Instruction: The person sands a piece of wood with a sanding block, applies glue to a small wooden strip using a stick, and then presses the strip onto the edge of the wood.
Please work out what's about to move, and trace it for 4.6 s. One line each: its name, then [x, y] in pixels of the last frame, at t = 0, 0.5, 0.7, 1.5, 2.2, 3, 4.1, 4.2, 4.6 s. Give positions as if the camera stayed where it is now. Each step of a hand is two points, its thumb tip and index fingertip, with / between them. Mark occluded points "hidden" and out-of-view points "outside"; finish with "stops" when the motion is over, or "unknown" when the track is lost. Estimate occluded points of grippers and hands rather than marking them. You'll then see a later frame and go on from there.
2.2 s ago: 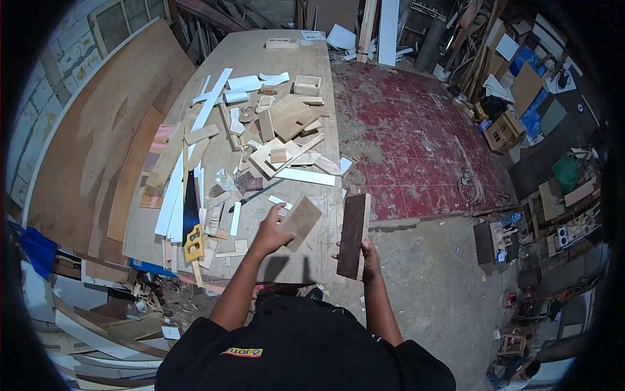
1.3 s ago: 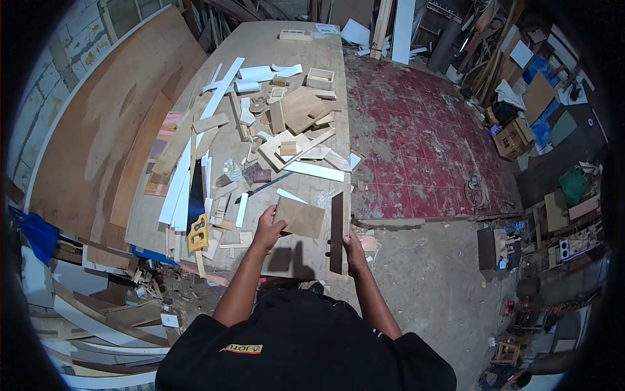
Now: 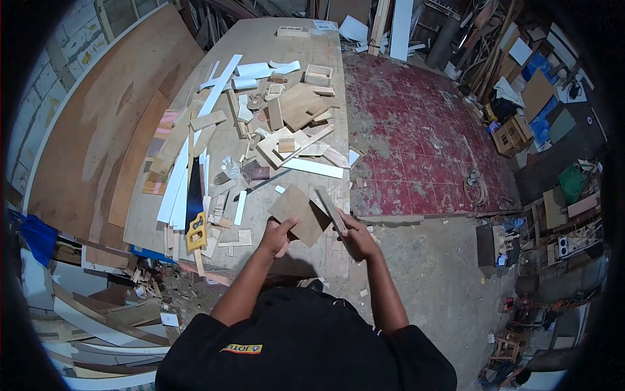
square plywood panel: [300, 215] [292, 206] [292, 202] [295, 206] [295, 204] [293, 201] [310, 209] [319, 214] [290, 199]
long maroon sanding block: [338, 223] [335, 217] [331, 228] [337, 228] [333, 233] [331, 231] [343, 207] [342, 202] [334, 218]
left hand: [296, 218]/[295, 206] [289, 206]/[291, 199] [288, 204]/[286, 195] [287, 206]/[288, 200] [289, 207]/[288, 202] [289, 203]/[291, 202] [305, 211]/[308, 204] [316, 218]/[318, 210] [285, 201]/[284, 194]
right hand: [344, 235]/[336, 210] [341, 228]/[334, 204] [335, 237]/[330, 218] [340, 240]/[339, 216] [326, 246]/[336, 215] [328, 240]/[334, 213] [355, 215]/[341, 202] [352, 212]/[339, 199] [338, 230]/[340, 202]

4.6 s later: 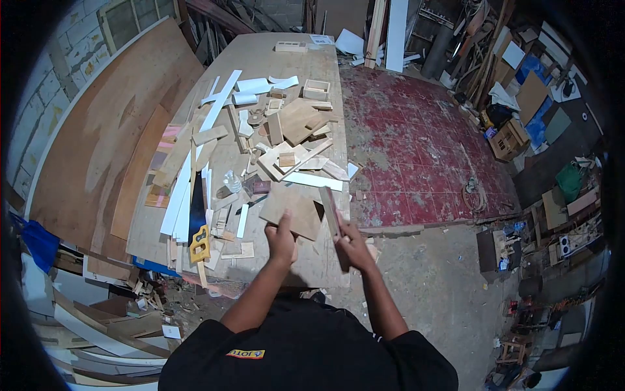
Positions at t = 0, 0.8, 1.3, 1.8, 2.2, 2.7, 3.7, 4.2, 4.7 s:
square plywood panel: [292, 210] [303, 214] [310, 222] [285, 211] [292, 215] [303, 226] [307, 237] [310, 255] [289, 255]
long maroon sanding block: [334, 228] [350, 222] [343, 220] [359, 239] [362, 239] [341, 236] [341, 237] [331, 229] [338, 253]
left hand: [287, 212]/[286, 206] [293, 214]/[295, 202] [308, 224]/[307, 211] [276, 210]/[275, 198] [283, 215]/[283, 203] [298, 224]/[298, 213] [303, 231]/[305, 223] [306, 251]/[306, 247] [283, 259]/[287, 260]
right hand: [338, 239]/[340, 212] [357, 242]/[349, 207] [346, 237]/[343, 204] [363, 255]/[362, 224] [364, 255]/[365, 222] [346, 257]/[344, 224] [345, 257]/[343, 224] [336, 239]/[332, 217] [343, 254]/[341, 250]

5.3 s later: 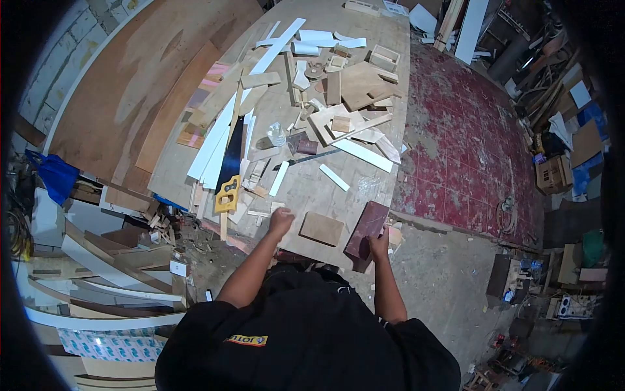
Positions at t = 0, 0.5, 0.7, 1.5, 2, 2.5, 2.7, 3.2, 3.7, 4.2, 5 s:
long maroon sanding block: [366, 235] [365, 227] [370, 218] stops
small pale wooden strip: [279, 178] [279, 178] [279, 171] [227, 155] [233, 154] [235, 161] [233, 163] [234, 165] [251, 140] hidden hidden
thin glue stick: hidden hidden hidden hidden [272, 131] [269, 126] [269, 126] [270, 127] [271, 122] [271, 117] [278, 128]
left hand: [294, 215]/[290, 212] [283, 181]/[274, 171] [281, 179]/[275, 174] [222, 149]/[233, 145] [225, 149]/[237, 146] [229, 157]/[238, 153] [227, 159]/[237, 155] [228, 161]/[238, 157] [263, 141]/[257, 139] [279, 137]/[267, 128] [276, 143]/[267, 136]
right hand: [368, 233]/[380, 223] [361, 227]/[376, 218] [335, 210]/[350, 196] [275, 144]/[282, 136] [273, 127]/[275, 125] [270, 123]/[270, 122] [272, 125]/[272, 125] [272, 124]/[274, 124] [275, 120]/[276, 119] [276, 117]/[276, 115] [281, 128]/[282, 127]

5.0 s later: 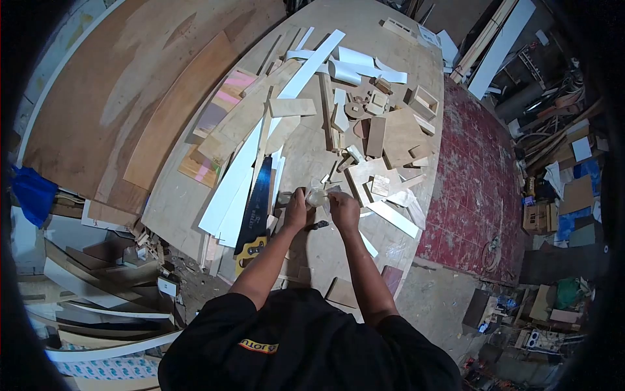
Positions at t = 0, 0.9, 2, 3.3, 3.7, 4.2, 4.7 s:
small pale wooden strip: hidden hidden [287, 275] [326, 298] [331, 295] [334, 290] [328, 285]
clear plastic glue cup: [315, 197] [316, 250] [321, 256] stops
thin glue stick: [325, 196] [323, 261] [350, 265] [356, 283] [360, 285] [357, 290] [348, 293]
left hand: [311, 203]/[302, 192] [310, 251]/[303, 242] [284, 266]/[296, 264] [322, 293]/[335, 289] [326, 288]/[335, 287] [330, 289]/[341, 282] [323, 288]/[335, 280]
right hand: [330, 198]/[330, 195] [329, 261]/[329, 257] [368, 273]/[366, 271] [375, 294]/[374, 288] [381, 297]/[379, 292] [380, 300]/[379, 296] [370, 303]/[368, 298]

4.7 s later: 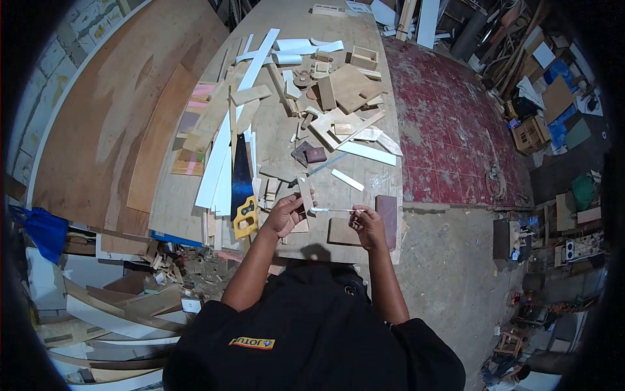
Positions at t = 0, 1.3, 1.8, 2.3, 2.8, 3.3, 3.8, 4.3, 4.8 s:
small pale wooden strip: [306, 197] [305, 195] [302, 194] [294, 192] [259, 191] [217, 216] [225, 223] [230, 222] [234, 223]
thin glue stick: [334, 210] [334, 214] [332, 213] [329, 212] [325, 194] [309, 182] stops
small wooden block: [276, 211] [276, 211] [276, 211] [276, 211] [276, 211] [276, 211] [276, 211] [285, 208] [293, 217]
left hand: [301, 199]/[312, 192] [298, 193]/[308, 184] [295, 193]/[304, 183] [288, 191]/[296, 181] [250, 191]/[256, 181] [210, 219]/[214, 208] [216, 223]/[221, 214] [221, 222]/[226, 214] [226, 222]/[232, 214]
right hand: [358, 211]/[355, 208] [357, 211]/[353, 211] [355, 210]/[352, 211] [351, 208]/[347, 210] [343, 191]/[341, 193] [309, 178]/[312, 176] [286, 211]/[284, 205] [289, 207]/[291, 205] [303, 218]/[303, 215]

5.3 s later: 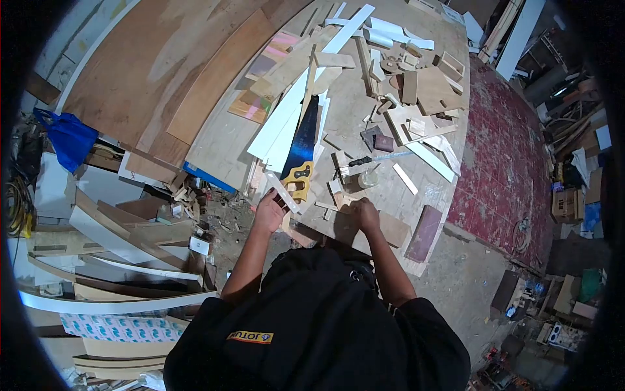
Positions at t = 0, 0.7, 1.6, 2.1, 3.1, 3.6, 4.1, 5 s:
small pale wooden strip: [283, 193] [311, 186] [315, 183] [310, 181] [297, 161] stops
folded sandpaper piece: [370, 138] [370, 138] [370, 138] [370, 138] [377, 118] [375, 110] [357, 134] [356, 131]
small flat plywood tile: [350, 203] [350, 203] [345, 217] stops
left hand: [275, 190]/[283, 183] [305, 182]/[313, 179] [310, 179]/[316, 174] [305, 177]/[312, 173] [292, 157]/[298, 154] stops
right hand: [350, 210]/[353, 205] [355, 218]/[356, 209] [354, 219]/[356, 207] [374, 202]/[379, 201] [392, 118]/[392, 117] [383, 117]/[384, 118] [366, 144]/[365, 139] [359, 148]/[362, 141]

